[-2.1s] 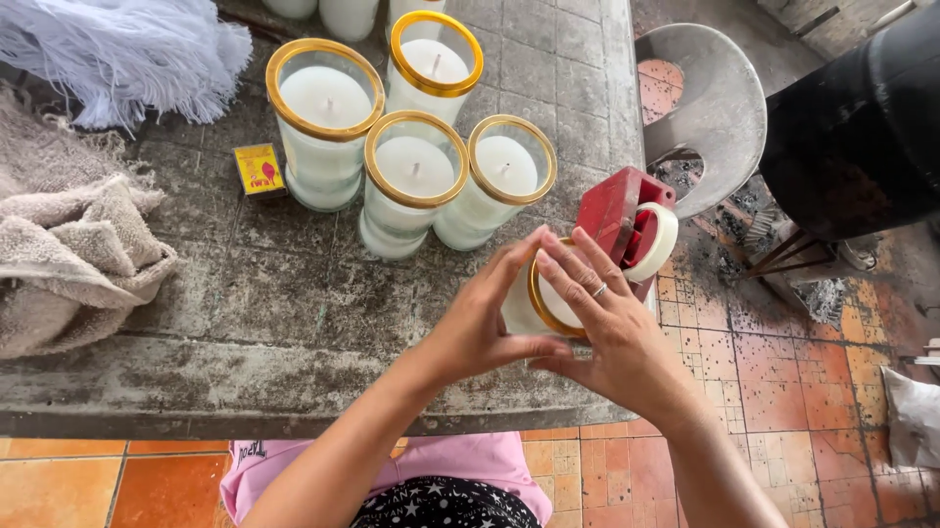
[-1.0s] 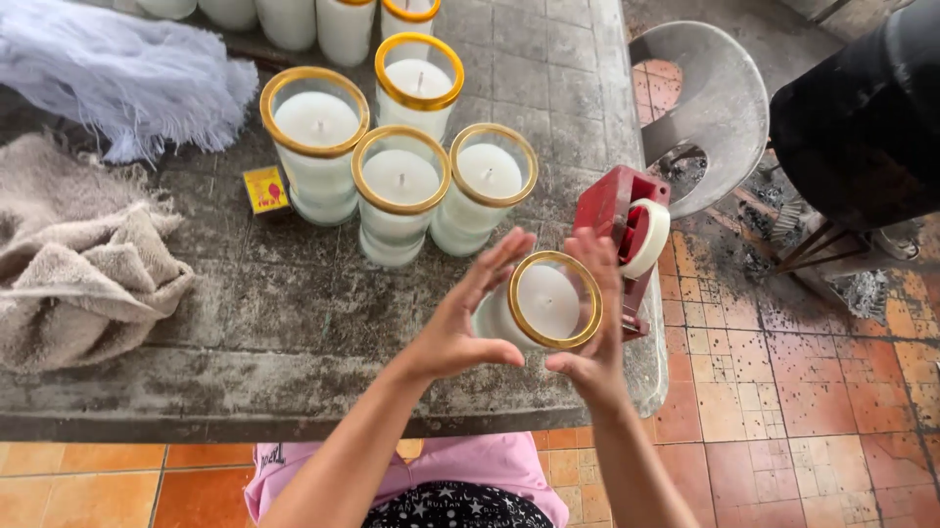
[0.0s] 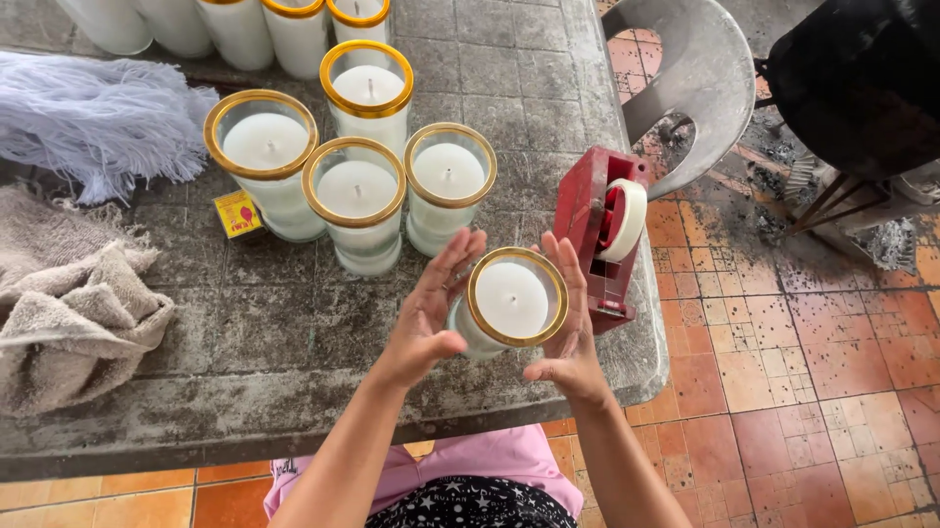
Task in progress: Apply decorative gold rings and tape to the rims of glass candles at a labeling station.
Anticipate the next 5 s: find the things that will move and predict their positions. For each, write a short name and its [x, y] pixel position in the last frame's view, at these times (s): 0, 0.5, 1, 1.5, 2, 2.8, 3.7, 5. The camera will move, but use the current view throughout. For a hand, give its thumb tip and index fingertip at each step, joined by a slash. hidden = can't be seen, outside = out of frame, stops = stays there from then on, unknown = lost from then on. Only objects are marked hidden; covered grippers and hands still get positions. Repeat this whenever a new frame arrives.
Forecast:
white glass candle with gold rim: [504, 305] [512, 307] [507, 317] [507, 316] [526, 314] [508, 304] stops
left hand: [467, 361]/[469, 230] [505, 345]/[491, 257] [424, 327]/[428, 286] [438, 333]/[439, 291] [560, 376]/[511, 326] [638, 296]/[621, 247] [614, 356]/[605, 296] [483, 401]/[483, 404]
right hand: [517, 384]/[567, 237] [493, 350]/[552, 269] [503, 371]/[576, 237] [494, 374]/[563, 236] [501, 367]/[538, 278] [631, 318]/[646, 279] [653, 348]/[645, 314] [509, 347]/[462, 297]

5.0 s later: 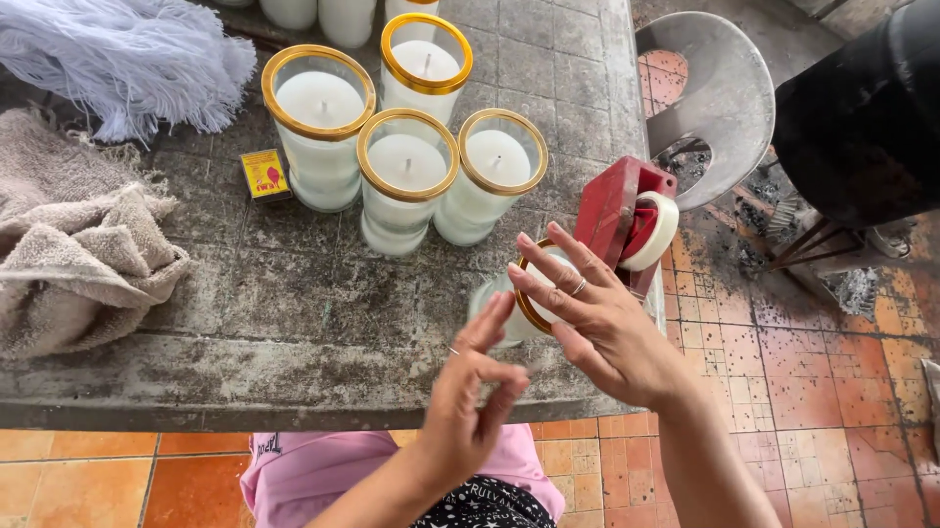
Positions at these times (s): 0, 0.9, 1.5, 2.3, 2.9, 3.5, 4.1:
white glass candle with gold rim: [526, 299] [526, 299] [526, 299] [526, 299] [540, 292] [536, 290] [544, 286]
left hand: [520, 378]/[522, 379] [408, 356]/[413, 356] [432, 355]/[432, 349] [520, 341]/[518, 333] [523, 326]/[520, 315] [527, 361]/[506, 236] [539, 334]/[543, 230]
right hand: [555, 326]/[512, 272] [506, 341]/[596, 227] [532, 359]/[603, 218] [565, 343]/[527, 262] [534, 335]/[517, 272] [547, 366]/[629, 244] [541, 340]/[614, 247]

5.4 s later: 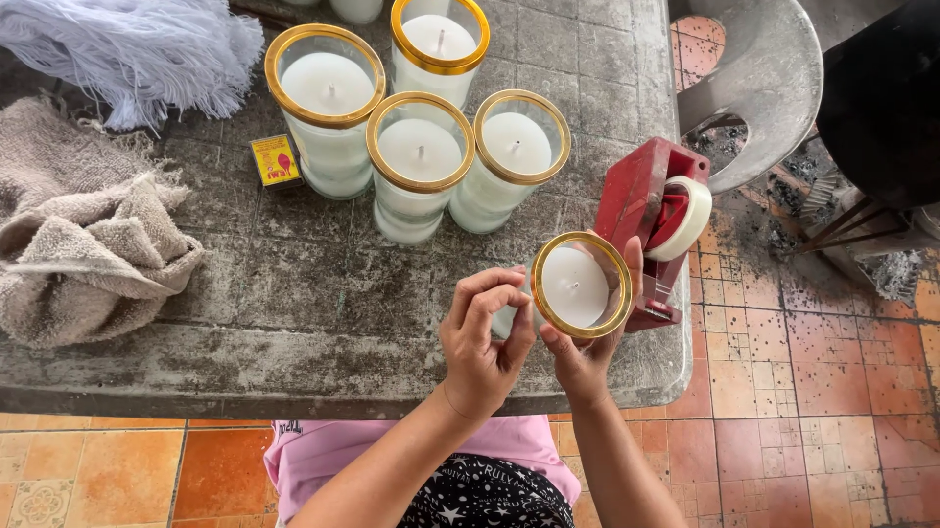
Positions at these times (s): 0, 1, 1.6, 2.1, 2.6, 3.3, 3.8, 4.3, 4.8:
white glass candle with gold rim: [562, 292] [564, 288] [556, 288] [560, 290] [562, 286] [558, 280] [546, 283] [539, 288] [554, 294]
left hand: [525, 300]/[522, 301] [541, 352]/[515, 271] [535, 325]/[535, 223] [554, 335]/[563, 240] [574, 365]/[549, 183] [566, 343]/[538, 193] [562, 329]/[520, 217] [540, 351]/[482, 250] [564, 341]/[497, 247]
right hand: [543, 328]/[644, 246] [537, 325]/[637, 239] [547, 348]/[589, 223] [554, 349]/[582, 233] [565, 359]/[586, 232] [605, 334]/[595, 232] unknown

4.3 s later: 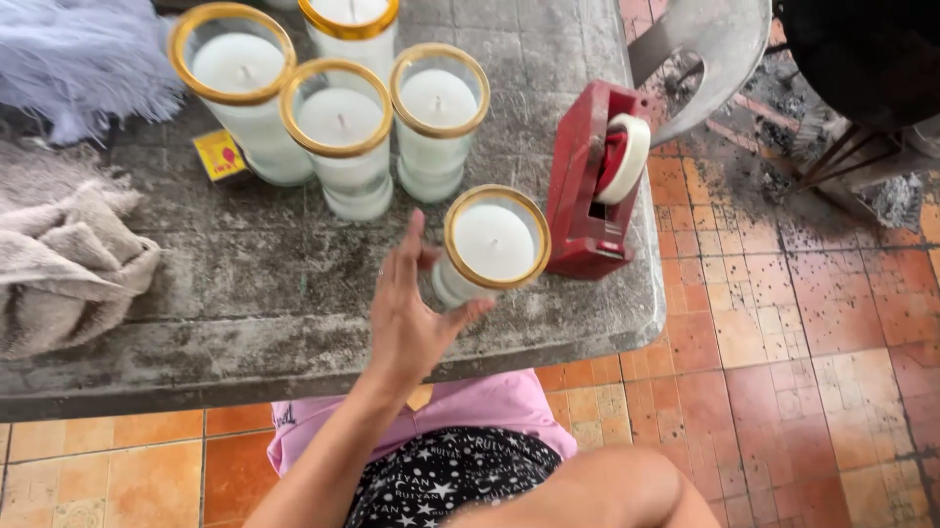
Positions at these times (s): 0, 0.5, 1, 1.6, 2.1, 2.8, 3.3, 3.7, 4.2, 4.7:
white glass candle with gold rim: [486, 249] [499, 252] [510, 251] [483, 235] [483, 235] [483, 235] [483, 235] [483, 235] [472, 242] [465, 248]
left hand: [488, 308]/[416, 216] [512, 296]/[432, 212] [518, 295]/[449, 207] [628, 248]/[614, 190] [645, 263]/[635, 203] [565, 301]/[552, 230] [541, 380]/[506, 307] [419, 351]/[418, 347] [406, 319]/[400, 315] [453, 292]/[445, 286]
right hand: [491, 451]/[592, 438] [477, 302]/[562, 181] [489, 302]/[570, 174] [620, 269]/[663, 210] [614, 263]/[640, 228] [617, 269]/[621, 243] [583, 371]/[623, 334] [488, 325]/[542, 233] [458, 280]/[449, 177] [464, 348]/[430, 221]

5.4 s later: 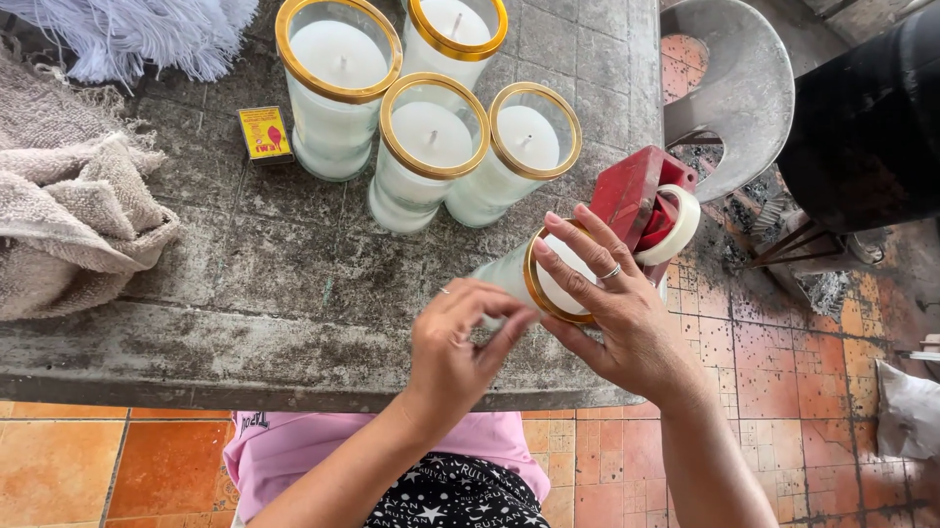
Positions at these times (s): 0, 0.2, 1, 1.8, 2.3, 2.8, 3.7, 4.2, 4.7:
white glass candle with gold rim: [540, 279] [543, 280] [560, 274] [564, 285] [574, 298] [568, 299] [561, 294] [550, 296] [551, 286]
left hand: [530, 312]/[520, 309] [482, 291]/[470, 290] [548, 322]/[562, 211] [555, 337]/[552, 221] [565, 330]/[533, 249] [571, 352]/[520, 265] [582, 354]/[521, 253] [554, 331]/[521, 256] [469, 283]/[483, 249]
right hand: [541, 319]/[536, 250] [539, 341]/[576, 233] [561, 337]/[630, 249] [560, 338]/[644, 267] [611, 359]/[583, 228] [598, 350]/[608, 252] [601, 347]/[611, 273] [517, 354]/[523, 334] outside

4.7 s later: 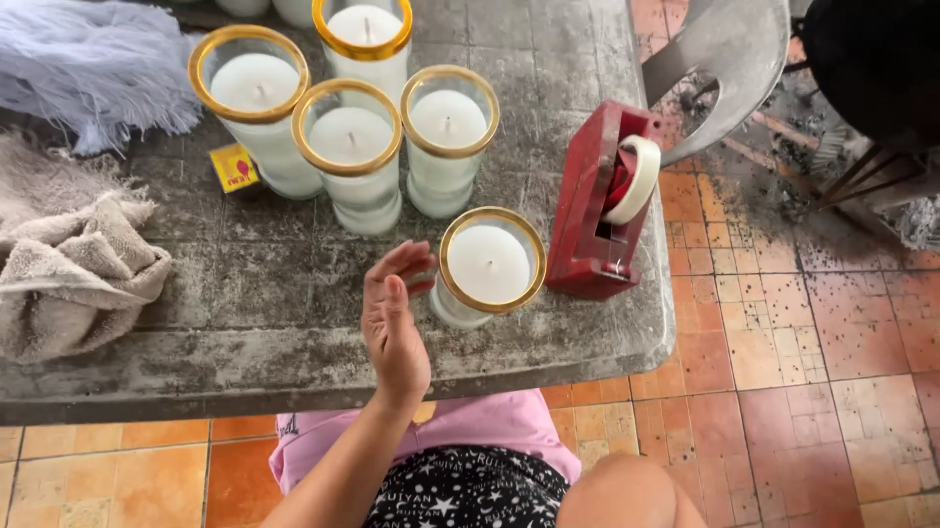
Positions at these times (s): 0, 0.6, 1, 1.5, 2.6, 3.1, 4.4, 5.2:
white glass candle with gold rim: [482, 270] [485, 271] [481, 274] [480, 276] [462, 253] [460, 263] [460, 255] [477, 255]
left hand: [392, 280]/[411, 245] [443, 327]/[424, 243] [464, 330]/[419, 250] [448, 344]/[420, 266] [446, 295]/[420, 195] [421, 296]/[397, 202] [446, 278]/[450, 252] [466, 258]/[460, 240]
right hand: outside [499, 322]/[529, 213] [472, 313]/[529, 276] [487, 313]/[516, 282] [460, 308]/[507, 171] [428, 307]/[528, 190] [429, 289]/[517, 200] [442, 287]/[529, 200]

